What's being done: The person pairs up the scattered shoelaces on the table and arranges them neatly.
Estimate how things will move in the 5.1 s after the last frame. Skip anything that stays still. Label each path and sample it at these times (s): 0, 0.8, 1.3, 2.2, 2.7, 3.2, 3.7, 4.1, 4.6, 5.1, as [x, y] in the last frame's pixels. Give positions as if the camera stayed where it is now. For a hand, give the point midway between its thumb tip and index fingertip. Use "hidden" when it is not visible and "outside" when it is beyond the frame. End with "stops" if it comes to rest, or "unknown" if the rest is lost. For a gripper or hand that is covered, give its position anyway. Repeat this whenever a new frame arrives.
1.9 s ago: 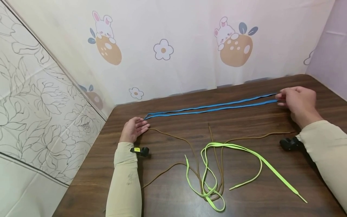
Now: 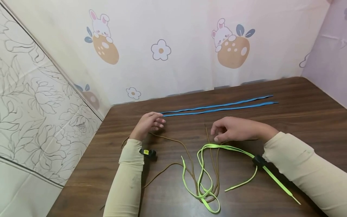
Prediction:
neon green flat shoelace: [203, 149] [203, 151] [204, 151] [202, 148] [201, 137] [203, 125] [208, 115] [208, 114] [208, 110] [206, 105]
left hand: [167, 115] [180, 119] [185, 120] [192, 121] [197, 124] [206, 129] [208, 129] [207, 132] [197, 127] [181, 116]
right hand: [219, 138] [217, 150] [219, 150] [218, 146] [215, 137] [215, 126] [217, 115] [221, 110] [226, 106] [230, 103]

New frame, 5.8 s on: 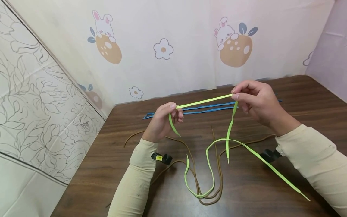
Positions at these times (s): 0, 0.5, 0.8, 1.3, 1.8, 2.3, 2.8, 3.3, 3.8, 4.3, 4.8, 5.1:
neon green flat shoelace: [214, 99] [217, 96] [217, 96] [213, 96] [212, 96] [209, 96] [206, 96] [204, 97] stops
left hand: [179, 111] [177, 109] [175, 108] [169, 106] [167, 105] [163, 106] [160, 107] [157, 108] [154, 108] stops
right hand: [239, 95] [246, 90] [248, 89] [247, 90] [248, 88] [250, 88] [252, 86] [254, 85] [256, 84] [260, 85] [262, 86] [264, 88]

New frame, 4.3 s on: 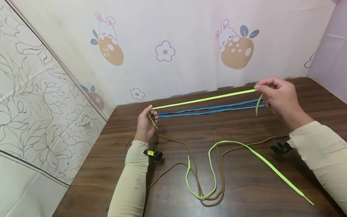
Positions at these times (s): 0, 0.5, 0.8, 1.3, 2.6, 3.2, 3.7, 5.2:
neon green flat shoelace: [205, 99] [206, 100] [205, 100] [205, 101] [207, 106] [206, 109] [206, 113] [206, 118]
right hand: [262, 86] [264, 88] [266, 89] [270, 89] [273, 94] [271, 98] [270, 100] [267, 104]

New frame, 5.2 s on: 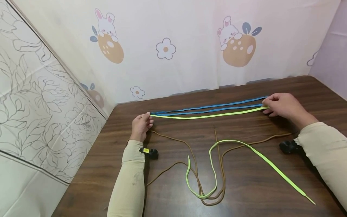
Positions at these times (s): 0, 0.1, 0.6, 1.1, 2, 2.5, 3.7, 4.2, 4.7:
left hand: [154, 114] [154, 114] [152, 115] [152, 115] [149, 116] [150, 116] [157, 114] [173, 114] [181, 117]
right hand: [269, 102] [269, 102] [270, 103] [273, 104] [273, 99] [262, 102] [240, 119] [235, 129] [236, 138]

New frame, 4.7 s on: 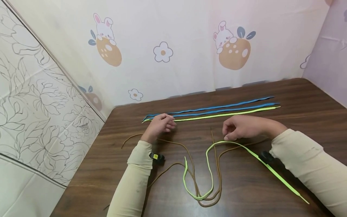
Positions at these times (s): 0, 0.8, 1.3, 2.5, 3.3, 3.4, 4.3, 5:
neon green flat shoelace: [209, 148] [210, 148] [211, 142] [213, 114] [209, 112] [210, 112] [207, 110] [206, 108]
left hand: [179, 119] [189, 121] [194, 122] [215, 136] [200, 124] [200, 124] [187, 119] [177, 115]
right hand: [232, 139] [234, 144] [229, 140] [225, 115] [232, 105] [231, 105] [234, 104] [243, 100]

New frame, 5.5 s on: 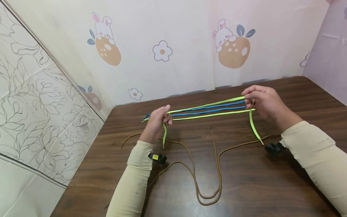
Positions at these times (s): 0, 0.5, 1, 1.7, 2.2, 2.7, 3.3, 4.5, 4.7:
left hand: [171, 112] [170, 112] [174, 109] [172, 109] [170, 109] [167, 109] [166, 109] [161, 113] [161, 113]
right hand: [250, 95] [255, 92] [256, 91] stops

